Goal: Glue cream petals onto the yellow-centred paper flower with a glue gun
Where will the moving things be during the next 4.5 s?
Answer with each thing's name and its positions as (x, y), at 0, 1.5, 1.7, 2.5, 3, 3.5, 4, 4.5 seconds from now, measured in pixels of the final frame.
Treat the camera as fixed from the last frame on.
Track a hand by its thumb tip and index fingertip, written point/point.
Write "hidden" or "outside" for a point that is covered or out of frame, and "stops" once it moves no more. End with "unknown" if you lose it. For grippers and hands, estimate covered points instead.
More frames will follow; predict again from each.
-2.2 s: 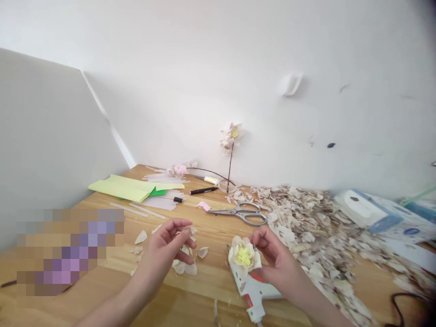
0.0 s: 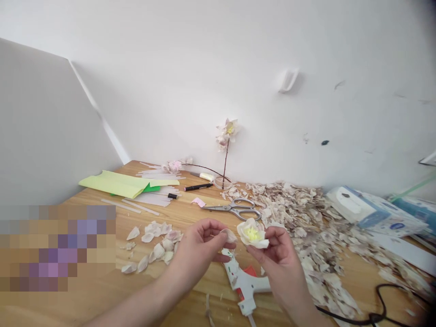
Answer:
yellow-centred paper flower head: (253, 234) (251, 250) (252, 248) (251, 250) (255, 239) (248, 245) (240, 248) (225, 249)
cream petal: (230, 235) (229, 235) (231, 238) (228, 235) (226, 231) (226, 232) (220, 229) (218, 234)
left hand: (235, 231)/(228, 233) (231, 232)/(229, 232) (232, 235)/(231, 234) (230, 231)/(226, 230) (229, 227)/(225, 228) (231, 230)/(225, 229) (219, 227)/(219, 226) (220, 232)/(221, 234)
right hand: (250, 243)/(265, 237) (256, 251)/(268, 248) (255, 252)/(268, 249) (254, 254)/(268, 248) (248, 248)/(262, 236) (244, 253)/(256, 240) (239, 254)/(250, 244) (233, 262)/(239, 252)

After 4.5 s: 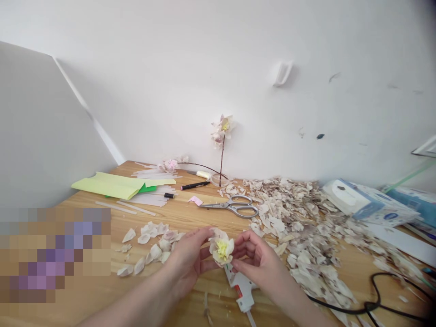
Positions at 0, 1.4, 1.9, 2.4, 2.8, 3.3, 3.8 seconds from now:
yellow-centred paper flower head: (221, 248) (246, 229) (246, 234) (243, 241) (242, 244) stops
cream petal: (215, 233) (226, 235) stops
left hand: (217, 231)/(217, 232) (224, 232)/(221, 227) (227, 233)/(221, 228) (229, 232)/(224, 229) (230, 231)/(225, 231) (231, 231)/(228, 235) (231, 232)/(231, 233)
right hand: (230, 260)/(236, 250) (243, 241)/(247, 231) (243, 243)/(250, 233) (244, 244)/(259, 239) (245, 248)/(261, 243) (247, 252)/(262, 248) (250, 249)/(262, 246)

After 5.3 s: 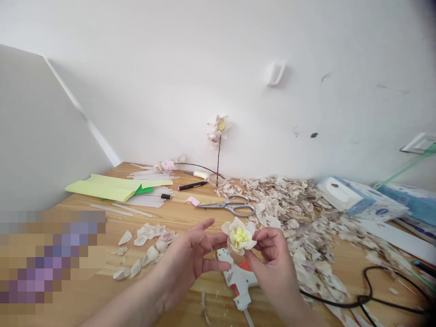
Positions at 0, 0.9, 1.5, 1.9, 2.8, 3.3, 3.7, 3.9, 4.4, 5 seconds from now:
yellow-centred paper flower head: (239, 236) (239, 237) (238, 239) (237, 237) (240, 235) (241, 234) (237, 234) (218, 258) (197, 287) (199, 279)
left hand: (213, 245)/(213, 219) (214, 249)/(215, 223) (215, 257)/(212, 219) (214, 256)/(212, 218) (209, 253)/(214, 221) (211, 257)/(211, 222) (196, 223)/(195, 204) (180, 203)/(182, 190) (170, 207)/(172, 205) (162, 213)/(163, 217)
right hand: (243, 245)/(257, 241) (242, 246)/(255, 241) (242, 246)/(254, 243) (241, 244)/(256, 240) (243, 242)/(258, 239) (241, 242)/(256, 238) (240, 244)/(252, 238) (229, 260)/(233, 251) (223, 281)/(211, 275) (228, 277)/(215, 266)

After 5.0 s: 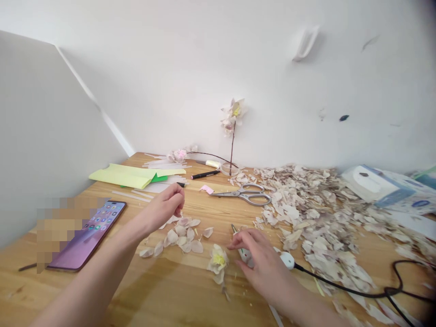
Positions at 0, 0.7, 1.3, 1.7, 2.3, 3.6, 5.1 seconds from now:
cream petal: hidden hidden hidden hidden hidden (204, 211) (231, 233)
left hand: (181, 199)/(182, 203) (185, 204)/(187, 211) (182, 218)/(185, 212) (183, 216)/(187, 213) (173, 201)/(173, 200) (203, 210)/(203, 200) (232, 238)/(231, 228)
right hand: (247, 261)/(234, 250) (269, 235)/(264, 242) (270, 233)/(271, 238) (271, 234)/(275, 240) (272, 234)/(275, 239) (257, 232)/(255, 233) (238, 236)/(239, 236)

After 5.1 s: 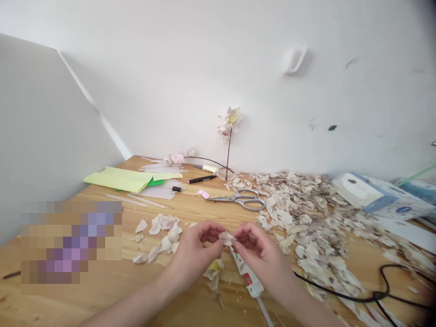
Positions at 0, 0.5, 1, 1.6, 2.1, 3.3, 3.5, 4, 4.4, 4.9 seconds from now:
cream petal: (226, 238) (226, 242) (226, 246) (228, 247) (229, 244) (229, 244) (229, 245) (229, 245) (228, 240) (211, 219)
left hand: (227, 243)/(226, 233) (225, 244)/(227, 239) (232, 248)/(229, 242) (231, 250)/(227, 241) (231, 249)/(228, 241) (233, 249)/(228, 240) (234, 252)/(229, 242) (236, 250)/(229, 241) (233, 240)/(226, 234) (216, 217)/(215, 211)
right hand: (233, 242)/(234, 241) (234, 242)/(237, 242) (233, 245)/(236, 242) (230, 247)/(241, 240) (230, 246)/(242, 237) (229, 245)/(243, 235) (230, 247)/(247, 237) (232, 247)/(248, 238) (241, 235)/(247, 230) (276, 278)/(255, 262)

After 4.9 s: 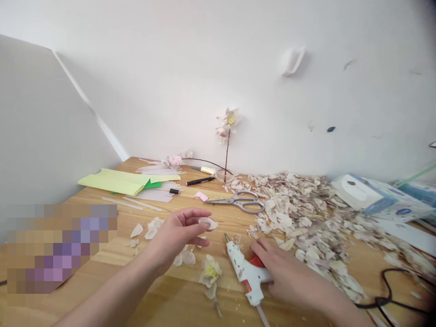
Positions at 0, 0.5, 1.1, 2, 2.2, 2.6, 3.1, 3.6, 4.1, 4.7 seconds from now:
white glue gun with red trigger: (248, 272) (286, 229) (277, 238) (276, 240) (275, 239) (276, 238) (278, 237) (277, 239) (276, 239) (278, 235)
right hand: (276, 285)/(255, 267) (270, 237)/(265, 235) (260, 244)/(270, 262) (260, 246)/(278, 268) (259, 247)/(270, 265) (260, 245)/(262, 255) (261, 244)/(276, 265) (260, 245)/(278, 267) (261, 245)/(279, 264) (263, 244)/(279, 263)

